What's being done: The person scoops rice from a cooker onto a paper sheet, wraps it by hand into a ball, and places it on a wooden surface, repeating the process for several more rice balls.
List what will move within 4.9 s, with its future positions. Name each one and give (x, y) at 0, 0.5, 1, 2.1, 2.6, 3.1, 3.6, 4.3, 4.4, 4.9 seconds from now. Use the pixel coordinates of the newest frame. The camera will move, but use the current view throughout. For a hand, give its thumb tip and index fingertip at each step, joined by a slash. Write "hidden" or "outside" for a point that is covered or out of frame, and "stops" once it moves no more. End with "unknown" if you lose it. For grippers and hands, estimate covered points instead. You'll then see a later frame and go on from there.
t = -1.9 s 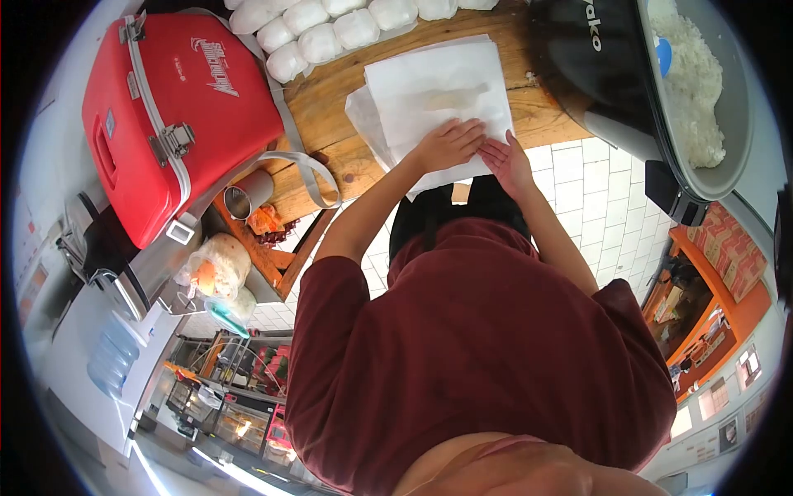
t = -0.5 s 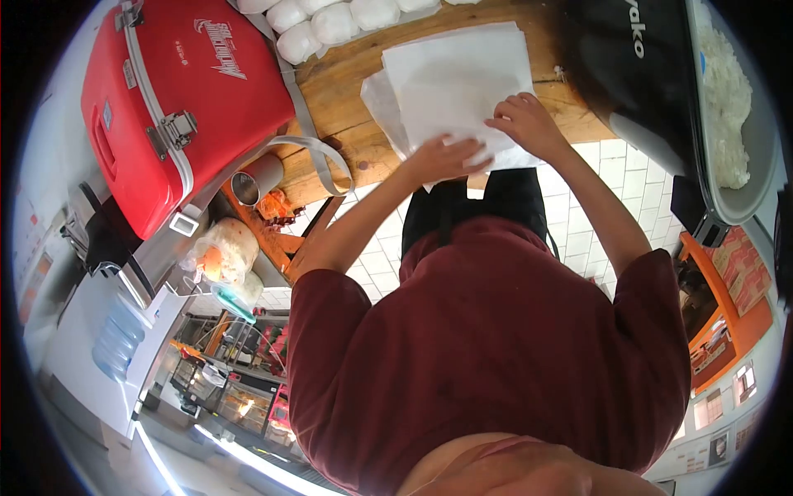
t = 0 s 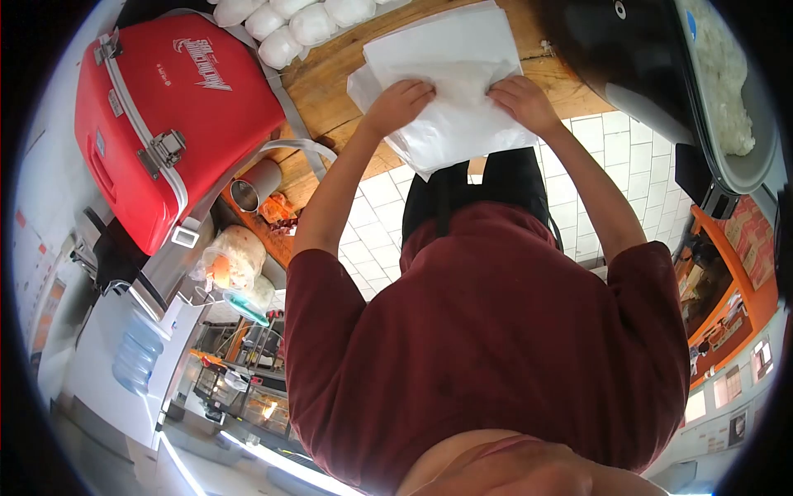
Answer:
paper-wrapped rice ball: (460, 89) (459, 75) (459, 79) (475, 77) outside outside stops
blue plastic rice scoop: (691, 22) (691, 22) (691, 22) (691, 22) (691, 22) (691, 22) (691, 22) (691, 22) (684, 33) (719, 61)
left hand: (428, 102)/(431, 92) (426, 74)/(423, 64) (451, 97)/(436, 69) (440, 75)/(442, 63) (430, 2)/outside outside outside (463, 97)/(453, 71) (454, 100)/(442, 77) (488, 142)/(475, 121)
right hand: (496, 100)/(493, 89) (494, 72)/(492, 65) (491, 88)/(486, 73) (460, 84)/(482, 62) outside outside outside unknown

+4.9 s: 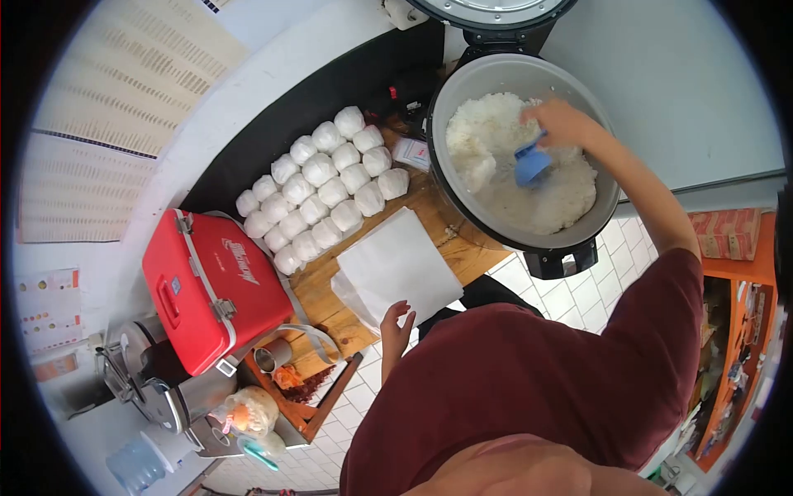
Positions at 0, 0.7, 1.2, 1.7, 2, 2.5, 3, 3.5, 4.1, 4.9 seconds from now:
blue plastic rice scoop: (532, 165) (505, 107) (508, 119) (518, 181) (520, 206) (512, 210) (514, 190) (504, 214) (493, 213) (446, 254)
portion of white rice: hidden hidden hidden hidden hidden hidden hidden hidden (495, 218) (428, 260)
left hand: (414, 309)/(405, 299) (426, 299)/(418, 288) (407, 291)/(400, 282) (396, 305)/(387, 298) (392, 303)/(384, 295) (396, 298)/(388, 290) (400, 289)/(393, 280) (405, 299)/(398, 290) (406, 289)/(400, 281) (387, 290)/(355, 285)
right hand: (539, 141)/(534, 124) (534, 113)/(535, 103) (543, 124)/(542, 121) (558, 169)/(560, 168) (551, 207)/(550, 201) (560, 218)/(564, 212) (558, 188)/(554, 183) (550, 212)/(554, 216) (547, 215)/(548, 214) (458, 272)/(450, 290)

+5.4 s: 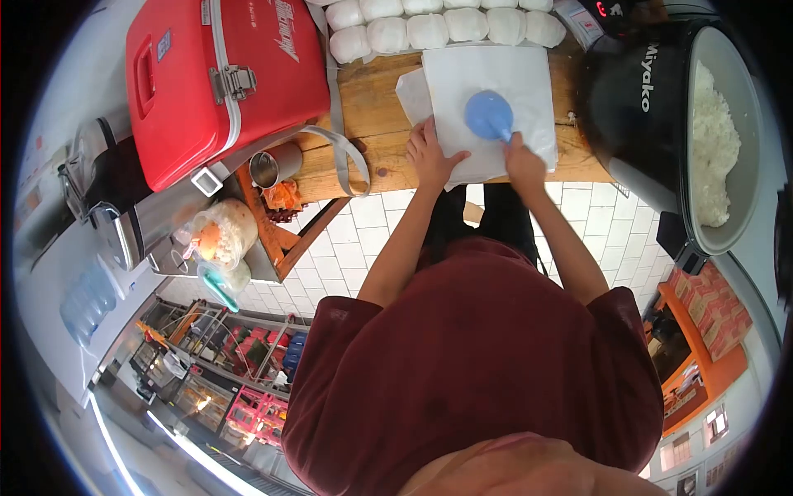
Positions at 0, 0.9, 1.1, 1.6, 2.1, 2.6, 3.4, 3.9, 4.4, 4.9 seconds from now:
blue plastic rice scoop: (488, 115) (531, 100) (754, 182) (692, 138) stops
white wrapping paper sheet: (488, 112) (488, 112) (488, 112) (491, 112) (486, 114) (487, 127) (477, 130) (480, 125) (482, 125) (481, 118)
portion of white rice: (548, 132) (488, 115) (488, 115) (488, 115) (488, 115) (491, 131) (482, 128) (490, 123) stops
left hand: (467, 153)/(430, 116) (468, 149)/(439, 125) (464, 152)/(439, 137) (455, 143)/(450, 148) (453, 154)/(456, 168) (487, 188)/(500, 175) (482, 171)/(495, 156) (456, 127)/(463, 121) (459, 126)/(466, 119) (469, 109)/(471, 94)
right hand: (502, 141)/(515, 139) (559, 152)/(575, 135) (732, 236)/(730, 230) (521, 187)/(521, 173) (533, 169)/(528, 164) (531, 145)/(531, 139) (511, 148)/(508, 145) (515, 150)/(508, 142) (518, 145)/(515, 133) (518, 120)/(519, 110)

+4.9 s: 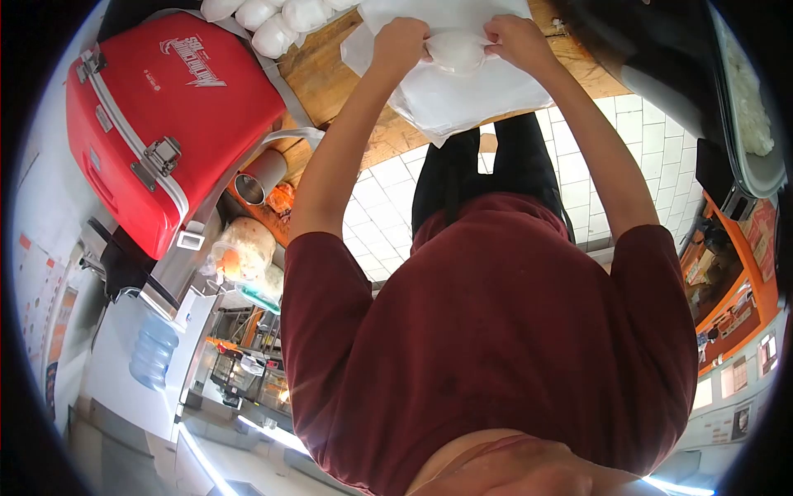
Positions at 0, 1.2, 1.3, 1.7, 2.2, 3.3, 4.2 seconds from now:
white wrapping paper sheet: (456, 52) (473, 55) (473, 54) (493, 57) (505, 55) outside outside
left hand: (429, 51)/(425, 33) (482, 76)/(456, 37) (488, 69)/(459, 30) (493, 48)/(486, 33) (519, 55)/(488, 20) (414, 94)/(420, 93) (416, 50)/(405, 30)
right hand: (492, 45)/(489, 33) (497, 69)/(494, 61) (497, 69)/(495, 61) (516, 67)/(510, 48) (496, 83)/(500, 24) unknown

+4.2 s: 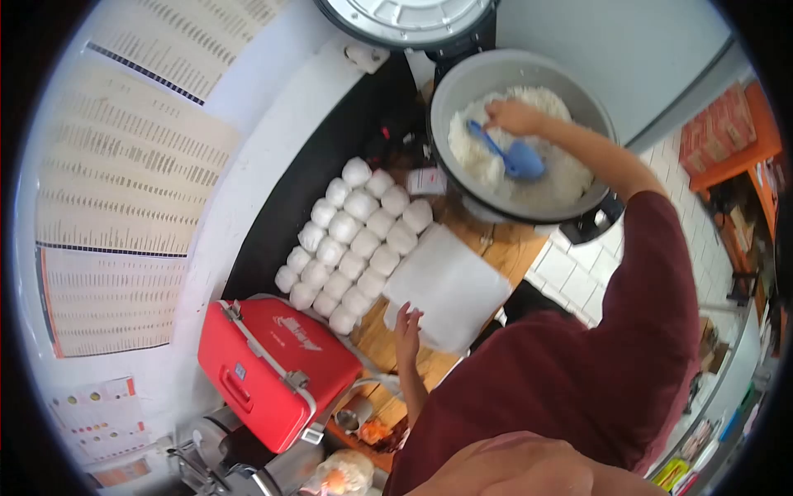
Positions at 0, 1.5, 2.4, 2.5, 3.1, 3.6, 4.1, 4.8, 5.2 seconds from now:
blue plastic rice scoop: (522, 160) (530, 163) (529, 160) (527, 164) (528, 175) (533, 201) (526, 201) (532, 156) (518, 201)
portion of white rice: hidden hidden (527, 158) (526, 162) (531, 185) (535, 205) (529, 204) (527, 160) (520, 206)
left hand: (415, 307)/(408, 299) (435, 335)/(426, 332) (442, 329)/(430, 326) (442, 331)/(429, 329) (450, 331)/(437, 327) (458, 333)/(445, 331) (462, 310)/(448, 308) (454, 342)/(438, 342) (453, 340)/(439, 338)
right hand: (496, 125)/(490, 125) (552, 145)/(523, 146) (564, 134)/(550, 135) (565, 143)/(550, 143) (552, 158)/(552, 152) (560, 176)/(551, 170) (559, 176)/(544, 170) (562, 142)/(571, 158) (543, 180)/(550, 180)

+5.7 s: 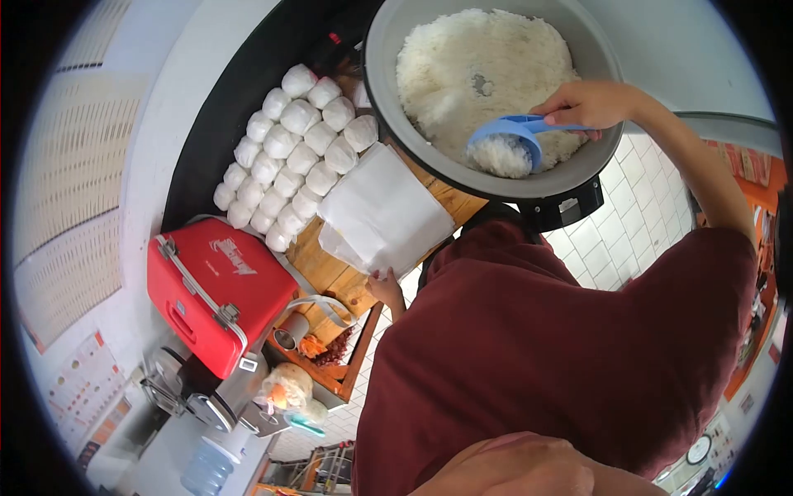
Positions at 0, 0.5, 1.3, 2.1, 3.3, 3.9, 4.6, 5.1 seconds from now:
blue plastic rice scoop: (506, 145) (465, 85) (508, 116) (478, 139) (399, 230) (383, 224) (380, 217) (394, 221)
portion of white rice: (501, 155) (451, 89) (502, 124) (480, 155) (389, 232) hidden hidden (377, 232)
left hand: (389, 267)/(373, 270) (389, 267)/(371, 269) (388, 267)/(382, 275) (381, 267)/(382, 279) (373, 253)/(371, 252) (374, 256)/(377, 254) (380, 259)/(381, 257) (377, 265)/(380, 262)
right hand: (550, 116)/(536, 117) (522, 105)/(506, 113) (557, 103)/(559, 112) (521, 132)/(527, 127) (436, 245)/(421, 232) (420, 229)/(392, 224) (418, 221)/(391, 217) (440, 235)/(423, 231)

